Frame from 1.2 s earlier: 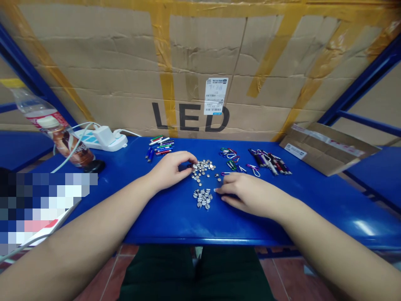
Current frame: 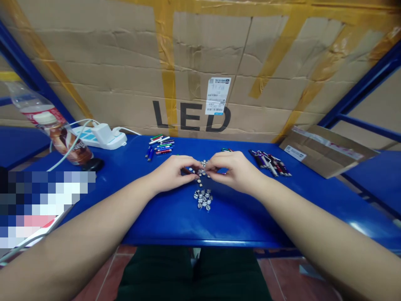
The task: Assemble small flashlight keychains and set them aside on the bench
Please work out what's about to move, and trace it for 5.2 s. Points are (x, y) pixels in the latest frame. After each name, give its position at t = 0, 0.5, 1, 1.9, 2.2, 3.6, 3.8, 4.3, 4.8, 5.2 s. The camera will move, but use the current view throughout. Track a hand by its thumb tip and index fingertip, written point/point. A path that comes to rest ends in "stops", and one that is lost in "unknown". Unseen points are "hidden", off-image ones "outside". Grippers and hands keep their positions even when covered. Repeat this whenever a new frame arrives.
purple flashlight body: (190, 171) (193, 169) (191, 170) (195, 172) (197, 174) (199, 171) (200, 170) (201, 171) (197, 170) (198, 173)
right hand: (207, 173)/(207, 176) (205, 176)/(202, 178) (217, 172)/(210, 171) (211, 174)/(210, 177) (204, 177)/(204, 180) (209, 170)/(208, 171) (209, 171)/(208, 172) (210, 173)/(211, 177) (205, 169)/(208, 168) (207, 175)/(211, 181)

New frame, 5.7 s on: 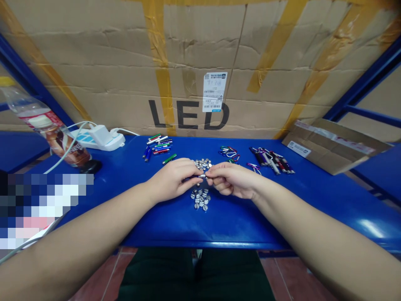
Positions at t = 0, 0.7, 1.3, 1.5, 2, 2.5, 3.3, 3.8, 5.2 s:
purple flashlight body: (197, 176) (193, 171) (191, 168) (192, 166) (196, 165) (196, 164) (195, 163) (198, 163) hidden
purple carabiner with end cap: hidden hidden (223, 174) (222, 171) (207, 157) (205, 156) (203, 158) (210, 161) hidden
left hand: (203, 180)/(203, 179) (199, 174)/(199, 172) (198, 171)/(199, 167) (197, 168)/(203, 162) (200, 168)/(201, 163) (200, 167)/(203, 155) (198, 165)/(204, 151) (199, 167)/(204, 160) (187, 159)/(190, 158)
right hand: (202, 175)/(211, 181) (215, 171)/(216, 172) (228, 175)/(221, 177) (225, 171)/(220, 171) (206, 160)/(214, 158) (202, 164)/(213, 161) (199, 164)/(211, 162) (208, 162)/(210, 159) (247, 151)/(246, 150)

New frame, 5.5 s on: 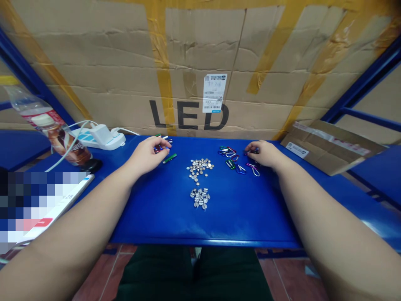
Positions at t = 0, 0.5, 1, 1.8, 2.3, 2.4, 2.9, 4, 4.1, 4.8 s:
green flashlight body: (170, 158) (170, 159) (182, 159) (186, 163) (188, 164) (188, 164) (189, 166) (191, 167) stops
left hand: (168, 149)/(169, 147) (169, 163)/(170, 159) (182, 163)/(184, 158) (189, 167)/(191, 164) (190, 169)/(192, 166) (190, 169)/(192, 166) (192, 170)/(194, 168) (192, 173)/(194, 170) (192, 173)/(194, 170) (195, 177)/(196, 172)
right hand: (248, 153)/(246, 152) (238, 151)/(236, 151) (215, 168)/(212, 167) (213, 169)/(213, 172) (214, 168)/(214, 171) (212, 167)/(213, 170) (208, 168)/(209, 170) (207, 169)/(209, 172) (208, 169)/(208, 172) (206, 172)/(208, 175)

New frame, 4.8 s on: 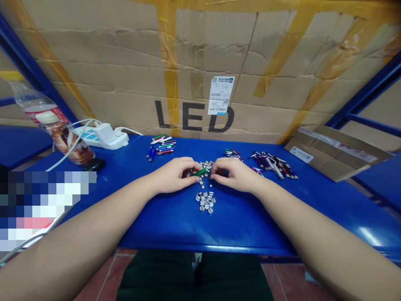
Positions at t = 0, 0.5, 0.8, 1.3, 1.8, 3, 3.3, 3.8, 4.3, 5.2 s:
right hand: (212, 175)/(213, 178) (211, 176)/(214, 179) (212, 176)/(214, 179) (212, 176)/(214, 180) (212, 176)/(214, 179) (214, 182)/(213, 182) (217, 182)/(216, 183) (212, 170)/(213, 171) (210, 171)/(213, 172) (210, 178)/(212, 179)

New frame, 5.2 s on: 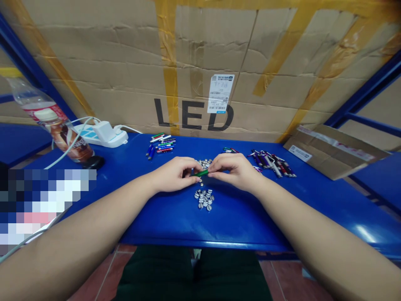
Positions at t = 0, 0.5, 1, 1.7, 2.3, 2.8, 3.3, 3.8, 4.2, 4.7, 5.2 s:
green flashlight body: (202, 173) (202, 173) (198, 169) (196, 164) (199, 172) stops
left hand: (201, 180)/(203, 176) (202, 179)/(204, 174) (200, 175)/(203, 172) (200, 173)/(197, 165) (201, 179)/(204, 173) stops
right hand: (208, 175)/(211, 177) (210, 174)/(210, 176) (210, 175)/(211, 174) (221, 178)/(217, 179) (208, 173)/(210, 175) (209, 173)/(210, 175) (209, 175)/(206, 171) (212, 170)/(211, 165) (210, 177)/(205, 172) (210, 177)/(205, 172) (210, 178)/(204, 175)

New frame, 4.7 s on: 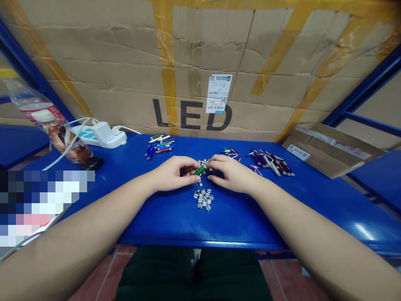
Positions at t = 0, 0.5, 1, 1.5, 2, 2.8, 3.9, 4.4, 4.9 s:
right hand: (209, 176)/(204, 172) (209, 178)/(203, 175) (209, 177)/(203, 175) (209, 178)/(204, 177) (207, 176)/(207, 178) (209, 175)/(209, 178) (209, 176)/(212, 179) stops

